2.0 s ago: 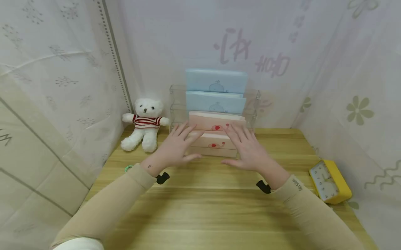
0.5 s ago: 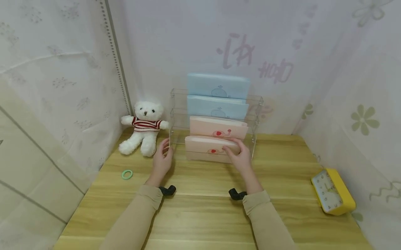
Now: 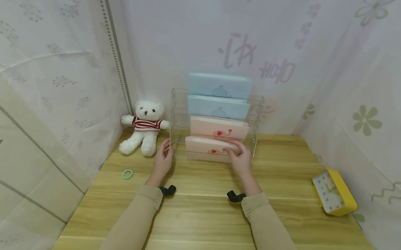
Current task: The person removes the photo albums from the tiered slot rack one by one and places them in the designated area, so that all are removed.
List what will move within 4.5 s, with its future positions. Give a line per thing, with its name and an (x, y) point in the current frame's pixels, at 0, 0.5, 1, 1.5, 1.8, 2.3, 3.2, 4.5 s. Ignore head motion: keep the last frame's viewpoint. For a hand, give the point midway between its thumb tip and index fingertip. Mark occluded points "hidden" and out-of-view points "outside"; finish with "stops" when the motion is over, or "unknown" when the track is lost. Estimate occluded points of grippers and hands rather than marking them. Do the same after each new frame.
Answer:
pink elephant photo album: (212, 149) (214, 144) (210, 160) (211, 169) (213, 172) (212, 182) (212, 205) (210, 206)
right hand: (222, 145) (230, 142) (225, 149) (223, 155) (224, 159) (222, 171) (220, 193) (224, 169)

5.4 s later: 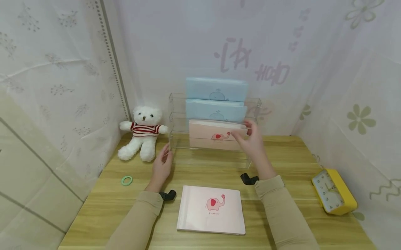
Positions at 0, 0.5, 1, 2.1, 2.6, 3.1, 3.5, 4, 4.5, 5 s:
pink elephant photo album: (217, 135) (217, 134) (215, 132) (213, 163) (214, 167) (214, 171) (212, 177) (211, 181) stops
right hand: (233, 126) (225, 128) (226, 128) (225, 154) (224, 157) (224, 160) (223, 165) (220, 170) (219, 173) (220, 174)

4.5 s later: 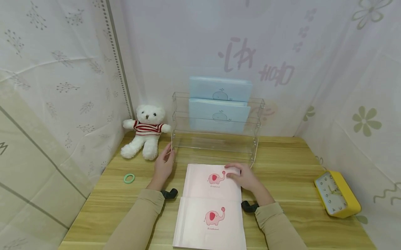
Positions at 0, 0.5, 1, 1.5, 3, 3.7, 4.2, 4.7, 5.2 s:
blue whale photo album: (219, 116) (219, 116) (219, 116) (219, 116) (219, 116) (218, 116) (218, 116) (222, 106) (245, 115)
right hand: (221, 173) (221, 173) (222, 173) (225, 175) (238, 105) (227, 104) (227, 107) (237, 102) (268, 121)

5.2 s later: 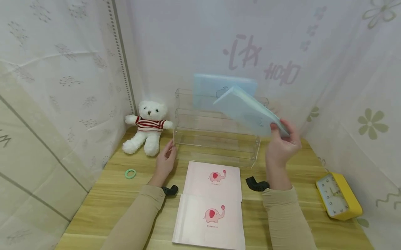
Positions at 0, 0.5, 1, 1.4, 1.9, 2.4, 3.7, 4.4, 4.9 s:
blue whale photo album: (249, 113) (269, 129) (298, 131) (287, 140) (274, 150) (267, 153) (265, 156) (264, 157) (256, 164)
right hand: (272, 120) (292, 141) (317, 146) (302, 149) (287, 153) (282, 152) (275, 162) (271, 163) (275, 148)

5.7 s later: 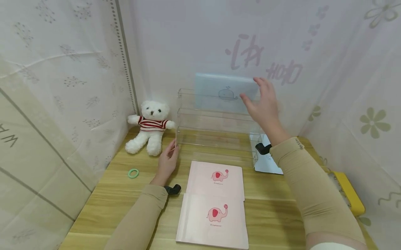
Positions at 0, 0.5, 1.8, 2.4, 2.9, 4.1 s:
blue whale photo album: (226, 92) (226, 92) (235, 81) (249, 116) (261, 152) (275, 184)
right hand: (244, 86) (236, 81) (252, 74) (268, 107) (276, 144) (284, 171)

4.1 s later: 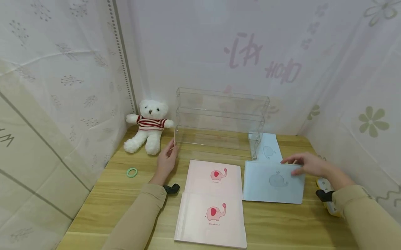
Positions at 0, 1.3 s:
blue whale photo album: (274, 182) (274, 196)
right hand: (282, 170) (278, 184)

